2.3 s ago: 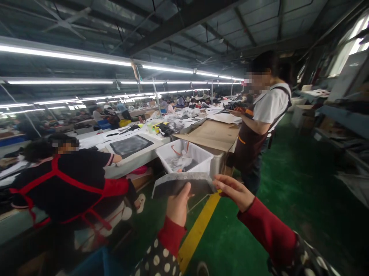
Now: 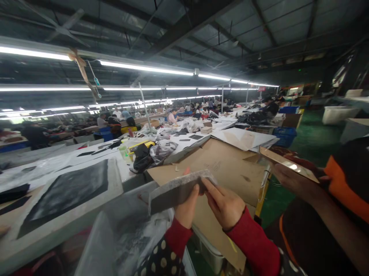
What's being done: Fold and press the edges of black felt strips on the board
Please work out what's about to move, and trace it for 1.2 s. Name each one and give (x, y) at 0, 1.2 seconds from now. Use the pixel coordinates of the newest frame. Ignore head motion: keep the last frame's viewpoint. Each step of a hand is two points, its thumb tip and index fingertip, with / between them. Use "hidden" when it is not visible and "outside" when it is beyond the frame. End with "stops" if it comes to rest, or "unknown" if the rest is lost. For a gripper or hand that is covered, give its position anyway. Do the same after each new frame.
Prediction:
black felt strip with gray edge: (181, 191) (200, 188)
left hand: (199, 183)/(188, 168) (214, 182)/(201, 168)
right hand: (208, 193)/(203, 179) (232, 182)/(226, 172)

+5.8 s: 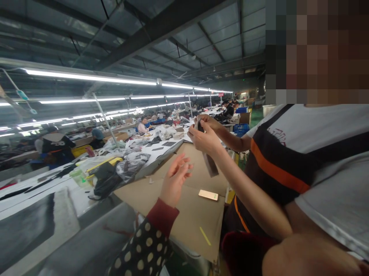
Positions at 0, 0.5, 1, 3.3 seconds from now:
left hand: (187, 165)/(185, 154) (191, 163)/(188, 152) (190, 166)/(187, 155) (188, 178)/(187, 172)

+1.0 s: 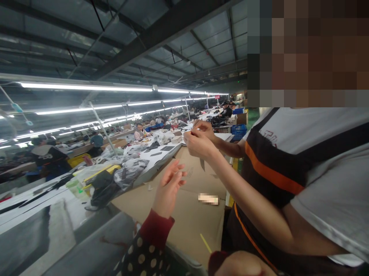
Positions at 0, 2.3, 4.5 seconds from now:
left hand: (181, 173)/(178, 162) (181, 185)/(181, 178) (191, 194)/(194, 185)

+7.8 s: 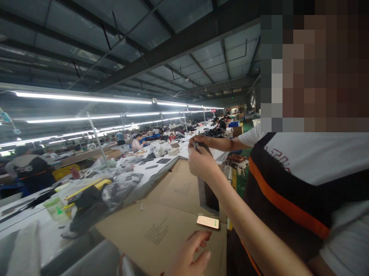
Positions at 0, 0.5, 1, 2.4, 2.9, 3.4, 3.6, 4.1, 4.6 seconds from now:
left hand: (205, 257)/(212, 237) (206, 260)/(214, 240) (207, 264)/(215, 245) (190, 257)/(190, 239) (188, 254)/(188, 236) (195, 258)/(196, 240) (195, 258)/(196, 240) (197, 260)/(198, 242) (193, 255)/(194, 239)
right hand: (188, 151)/(184, 162) (182, 170)/(189, 181) (193, 167)/(183, 173) unknown

